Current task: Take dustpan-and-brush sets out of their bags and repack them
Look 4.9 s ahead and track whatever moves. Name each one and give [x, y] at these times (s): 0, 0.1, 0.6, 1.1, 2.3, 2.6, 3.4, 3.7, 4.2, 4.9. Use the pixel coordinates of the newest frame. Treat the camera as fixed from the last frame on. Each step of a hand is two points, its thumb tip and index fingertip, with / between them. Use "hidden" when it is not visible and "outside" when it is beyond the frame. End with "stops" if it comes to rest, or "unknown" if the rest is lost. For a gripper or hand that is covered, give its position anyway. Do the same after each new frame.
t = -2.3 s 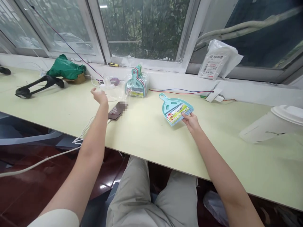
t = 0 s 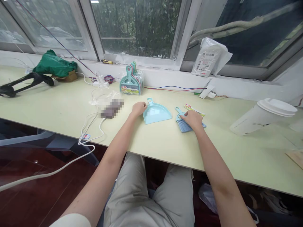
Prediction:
light blue dustpan: [156, 113] [156, 114] [178, 120] [177, 120] [158, 104] [161, 106] [166, 106] [172, 104] [174, 104] [169, 111]
small blue hand brush: [185, 121] [185, 123] [177, 120] [177, 121] [157, 105] [161, 107] [165, 105] [171, 103] [173, 104] [167, 110]
yellow paper label: [195, 110] [195, 110] [195, 110] [195, 110] [175, 115] [168, 109] [168, 109] [175, 107] [177, 107] [173, 111]
clear plastic bag: [103, 98] [103, 98] [103, 98] [103, 98] [103, 98] [103, 98] [103, 98] [103, 98] [142, 101] [146, 102]
left hand: [146, 106]/[146, 109] [146, 108]/[145, 111] [164, 116]/[166, 114] [162, 116]/[165, 118] [155, 104]/[153, 101] [161, 105]/[159, 103] [163, 107]/[162, 104] [129, 98]/[128, 96] [148, 103]/[150, 102] [143, 107]/[144, 106]
right hand: [181, 116]/[185, 116] [181, 118]/[185, 117] [171, 116]/[171, 116] [169, 116]/[170, 116] [176, 114]/[172, 111] [173, 108]/[171, 103] [169, 111]/[172, 108] [175, 109]/[179, 107] [177, 109]/[181, 106] [175, 113]/[176, 109]

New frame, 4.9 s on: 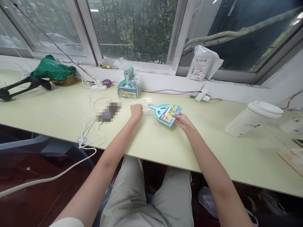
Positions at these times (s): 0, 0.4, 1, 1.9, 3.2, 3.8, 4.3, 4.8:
light blue dustpan: [166, 113] [164, 114] [163, 111] [166, 104] [169, 104] [165, 102] [169, 103] [159, 104]
small blue hand brush: [164, 113] [163, 113] [162, 110] [166, 103] [169, 104] [165, 102] [168, 101] [158, 103]
yellow paper label: [169, 113] [168, 114] [165, 113] [169, 109] [169, 112] [167, 109] [169, 108] [159, 108]
clear plastic bag: [143, 105] [144, 103] [149, 99] [162, 99] [170, 103] [165, 102] [168, 104] [158, 105]
left hand: [141, 110]/[142, 110] [142, 106]/[142, 107] [154, 106]/[156, 107] [164, 109]/[164, 106] [164, 112]/[162, 104] [161, 109]/[160, 103] [162, 107]/[163, 105] [153, 109]/[155, 106]
right hand: [171, 116]/[173, 112] [170, 116]/[172, 112] [166, 114]/[168, 112] [169, 111]/[173, 109] [180, 107]/[180, 107] [172, 109]/[173, 107] [172, 110]/[175, 107] [170, 116]/[169, 108]

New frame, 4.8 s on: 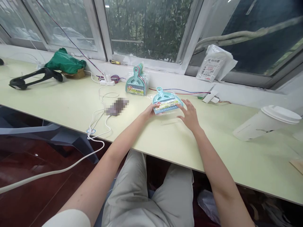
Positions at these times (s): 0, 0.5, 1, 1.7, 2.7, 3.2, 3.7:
light blue dustpan: [167, 102] [172, 106] [182, 101] [178, 92] [177, 84] stops
small blue hand brush: [166, 101] [172, 106] [182, 100] [178, 92] [177, 84] stops
yellow paper label: [167, 106] [172, 112] [179, 107] [176, 97] [176, 90] stops
clear plastic bag: [167, 102] [172, 107] [182, 102] [178, 93] [177, 85] stops
left hand: [161, 106]/[162, 103] [168, 112]/[169, 107] [175, 114]/[172, 99] [168, 96]/[168, 93] [168, 89]/[167, 86] [168, 88]/[167, 88] [164, 93]/[165, 90]
right hand: [177, 114]/[177, 107] [182, 112]/[182, 111] [185, 108]/[190, 107] [183, 99]/[187, 98] [185, 90]/[188, 87] [187, 89]/[190, 86] [187, 90]/[193, 86]

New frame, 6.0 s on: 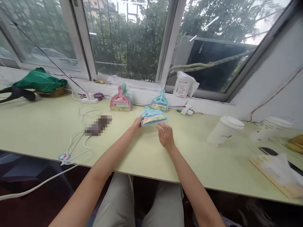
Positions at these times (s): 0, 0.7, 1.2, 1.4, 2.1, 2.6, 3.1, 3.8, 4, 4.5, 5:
light blue dustpan: [153, 116] [156, 119] [159, 124] [155, 125] [156, 127] [165, 125] [157, 123] [159, 126] [160, 128] [161, 125] [143, 119]
small blue hand brush: [153, 115] [155, 119] [159, 123] [155, 124] [155, 126] [164, 123] [157, 122] [158, 127] [160, 128] [159, 128] [172, 128]
yellow paper label: [154, 119] [158, 126] [163, 129] [160, 130] [162, 131] [169, 129] [162, 129] [183, 142] stops
clear plastic bag: [152, 116] [155, 120] [156, 124] [151, 123] [139, 123] [96, 117] [98, 120] stops
left hand: [145, 117]/[146, 116] [152, 124]/[147, 118] [147, 120]/[148, 122] [141, 116]/[142, 118] [133, 113]/[133, 114] [107, 110]/[85, 112] unknown
right hand: [159, 131]/[155, 127] [163, 126]/[163, 128] [163, 128]/[167, 125] [161, 128]/[163, 126] [163, 130]/[163, 126] [169, 128]/[172, 127] [162, 129]/[163, 128] [163, 126]/[163, 125] [163, 126]/[164, 125] [165, 124]/[165, 125] [178, 125]/[175, 125]

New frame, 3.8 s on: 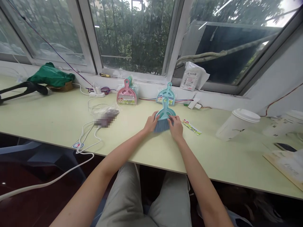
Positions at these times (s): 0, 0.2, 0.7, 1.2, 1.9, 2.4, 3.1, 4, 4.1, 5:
light blue dustpan: [165, 118] [167, 120] [168, 117] [149, 111] [153, 121] [164, 125] [172, 130] [159, 112] [153, 111] [162, 112]
small blue hand brush: [164, 119] [167, 120] [166, 120] [179, 120] [176, 132] [170, 132] [172, 131] [158, 113] [152, 111] [161, 112]
yellow paper label: [191, 127] [191, 127] [191, 127] [191, 127] [191, 127] [191, 127] [191, 127] [199, 130] [190, 125] [176, 118]
left hand: [159, 114]/[160, 112] [163, 117]/[165, 113] [160, 114]/[162, 112] [141, 108]/[142, 109] [144, 115]/[143, 116] [156, 122]/[153, 126] [159, 125]/[160, 126] [154, 115]/[153, 111] [149, 112]/[148, 109] [160, 113]/[159, 111]
right hand: [170, 118]/[169, 117] [170, 118]/[170, 117] [172, 116]/[172, 117] [185, 116]/[183, 117] [174, 126]/[177, 128] [171, 124]/[172, 124] [165, 126]/[165, 126] [182, 121]/[186, 118] [176, 123]/[177, 121] [163, 119]/[166, 112]

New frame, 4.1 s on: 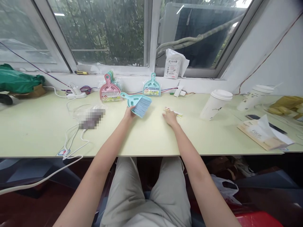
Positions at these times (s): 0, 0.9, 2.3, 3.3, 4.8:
light blue dustpan: [139, 105] [148, 104] [157, 103] [152, 114] [152, 112]
small blue hand brush: [139, 105] [147, 104] [156, 103] [151, 113] [151, 112]
yellow paper label: [173, 112] [155, 106] [156, 108] [151, 116] [153, 113]
clear plastic bag: [87, 112] [87, 112] [134, 111] [128, 110] [129, 109]
left hand: [136, 106]/[134, 104] [145, 106]/[145, 104] [119, 107]/[120, 104] [131, 113]/[131, 110] [133, 115]/[136, 116]
right hand: [163, 113]/[165, 111] [149, 111]/[151, 104] [161, 109]/[163, 106] [157, 116]/[158, 112] [157, 114]/[159, 111]

